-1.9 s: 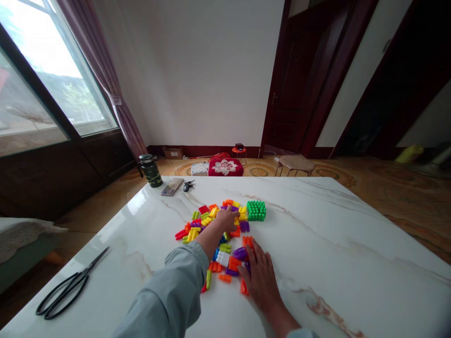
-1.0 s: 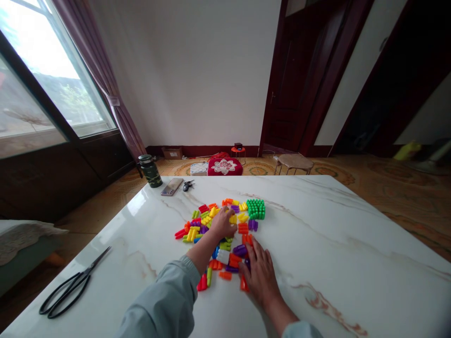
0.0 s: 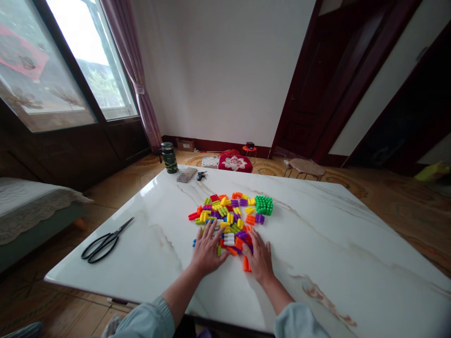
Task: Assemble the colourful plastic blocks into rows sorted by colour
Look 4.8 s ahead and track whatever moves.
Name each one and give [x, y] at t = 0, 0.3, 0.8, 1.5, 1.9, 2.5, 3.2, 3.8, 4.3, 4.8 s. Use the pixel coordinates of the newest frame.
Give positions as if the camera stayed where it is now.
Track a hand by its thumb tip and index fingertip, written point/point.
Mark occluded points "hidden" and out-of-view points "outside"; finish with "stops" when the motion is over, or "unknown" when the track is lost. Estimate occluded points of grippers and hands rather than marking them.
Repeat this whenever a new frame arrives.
purple plastic block: [244, 203] [244, 203] [244, 203] [254, 212] [262, 219] [284, 288] [275, 253] [269, 232] [268, 230] [278, 223]
purple plastic block: [260, 219] [259, 218] hidden hidden [251, 217] stops
right hand: [248, 242]/[250, 230] [258, 219]/[259, 220] [249, 206]/[244, 203] [241, 200]/[240, 201] [271, 208]/[266, 207] [278, 264]/[280, 250] [264, 230]/[258, 221] [263, 228]/[266, 220] [268, 236]/[270, 229] [277, 223]/[277, 222]

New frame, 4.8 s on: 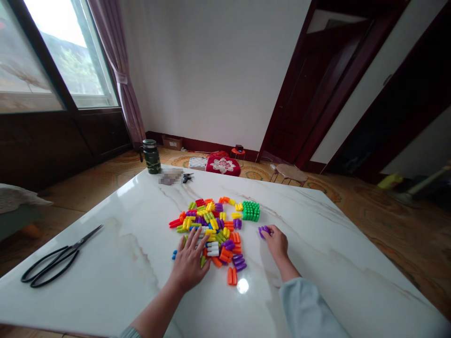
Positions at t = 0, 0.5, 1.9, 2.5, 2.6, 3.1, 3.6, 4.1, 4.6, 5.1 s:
purple plastic block: [264, 230] [247, 221] stops
purple plastic block: [237, 223] [237, 223] [247, 239] [264, 232] [263, 229] [257, 222] [252, 222] stops
purple plastic block: [218, 207] [218, 207] [218, 207] [218, 207] [218, 207] [218, 207] [218, 207] [216, 209] [218, 206] [265, 233]
right hand: [263, 230]/[264, 228] [250, 222]/[251, 220] [248, 243]/[245, 232] [261, 233]/[265, 230] [261, 232]/[264, 228] [255, 224]/[258, 219] [248, 221]/[245, 218] [223, 208]/[216, 201] [222, 206]/[220, 203] [268, 234]/[265, 230]

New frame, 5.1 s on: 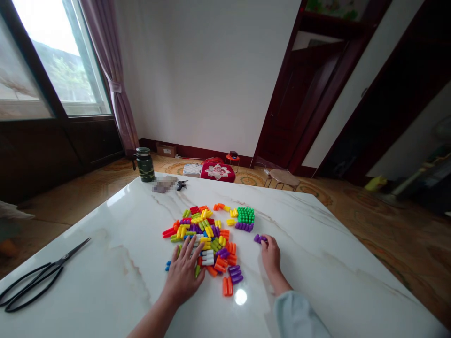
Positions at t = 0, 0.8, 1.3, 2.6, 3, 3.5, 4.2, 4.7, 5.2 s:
purple plastic block: [260, 239] [257, 231] [240, 230] stops
purple plastic block: [235, 274] [235, 274] [235, 274] [235, 277] [244, 271] [257, 250] [252, 237] [249, 230] [249, 230]
right hand: [263, 240]/[260, 236] [259, 235]/[258, 230] [245, 234]/[244, 229] [239, 285]/[234, 267] [242, 277]/[245, 266] [263, 251]/[253, 238] [255, 238]/[254, 236] [254, 232]/[254, 230] [242, 233]/[239, 228]

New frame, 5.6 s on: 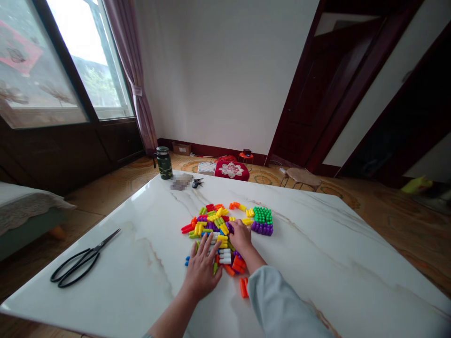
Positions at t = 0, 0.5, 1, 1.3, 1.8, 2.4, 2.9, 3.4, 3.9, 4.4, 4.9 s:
purple plastic block: [230, 227] [232, 224] [269, 244] [264, 244] [256, 235] stops
purple plastic block: [240, 253] [240, 253] [240, 253] [240, 253] [240, 253] [240, 253] [240, 253] [240, 253] [240, 253] [241, 252] [261, 240]
right hand: [233, 233]/[229, 223] [232, 224]/[230, 223] [263, 242]/[267, 241] [260, 243]/[262, 241] [258, 245]/[252, 242] [257, 242]/[249, 232] [249, 233]/[248, 225] [249, 236]/[250, 225] [251, 235]/[251, 226] [248, 257]/[237, 244] [260, 240]/[259, 236]

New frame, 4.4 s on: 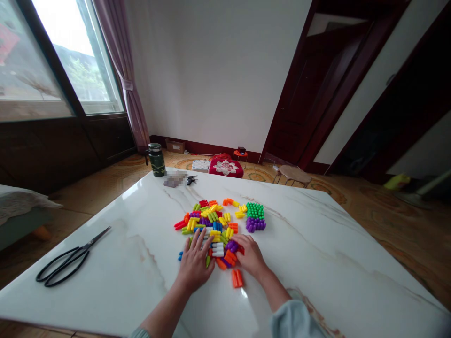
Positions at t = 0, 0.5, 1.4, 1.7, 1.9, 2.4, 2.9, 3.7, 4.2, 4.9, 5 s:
purple plastic block: [234, 246] [253, 234] [262, 241] [263, 241] [265, 251] [264, 251] [266, 237] [260, 230] stops
right hand: [240, 251]/[230, 238] [252, 234]/[251, 230] [263, 244]/[260, 238] [267, 241]/[263, 237] [276, 244]/[272, 243] [268, 255]/[262, 249] [262, 236]/[266, 235] [261, 235]/[265, 234] [252, 251]/[250, 254] stops

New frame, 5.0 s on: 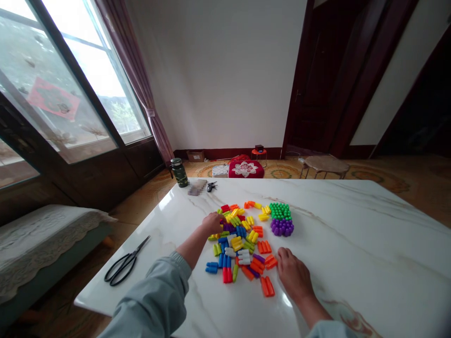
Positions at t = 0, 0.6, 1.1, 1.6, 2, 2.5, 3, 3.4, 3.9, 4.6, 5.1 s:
purple plastic block: [230, 227] [230, 228] [231, 222] [243, 235] [269, 247] [277, 253] [280, 256] [298, 253] [307, 238] [299, 230] [294, 228]
purple plastic block: hidden hidden hidden [235, 230] [268, 259] [266, 252] [238, 253] [238, 249] stops
left hand: [222, 229]/[225, 223] [226, 237]/[233, 224] [230, 226]/[236, 216] [231, 225]/[240, 221] [272, 247]/[273, 249] [270, 256]/[271, 260] [245, 249]/[243, 250] [244, 246]/[241, 247] stops
right hand: [280, 255]/[279, 258] [281, 256]/[279, 259] [280, 256]/[279, 258] [279, 255]/[278, 256] [276, 261]/[277, 240] [279, 258]/[276, 250] [281, 257]/[281, 257] [297, 251]/[297, 248] [303, 235]/[305, 234] [299, 234]/[299, 227] [299, 234]/[301, 225]

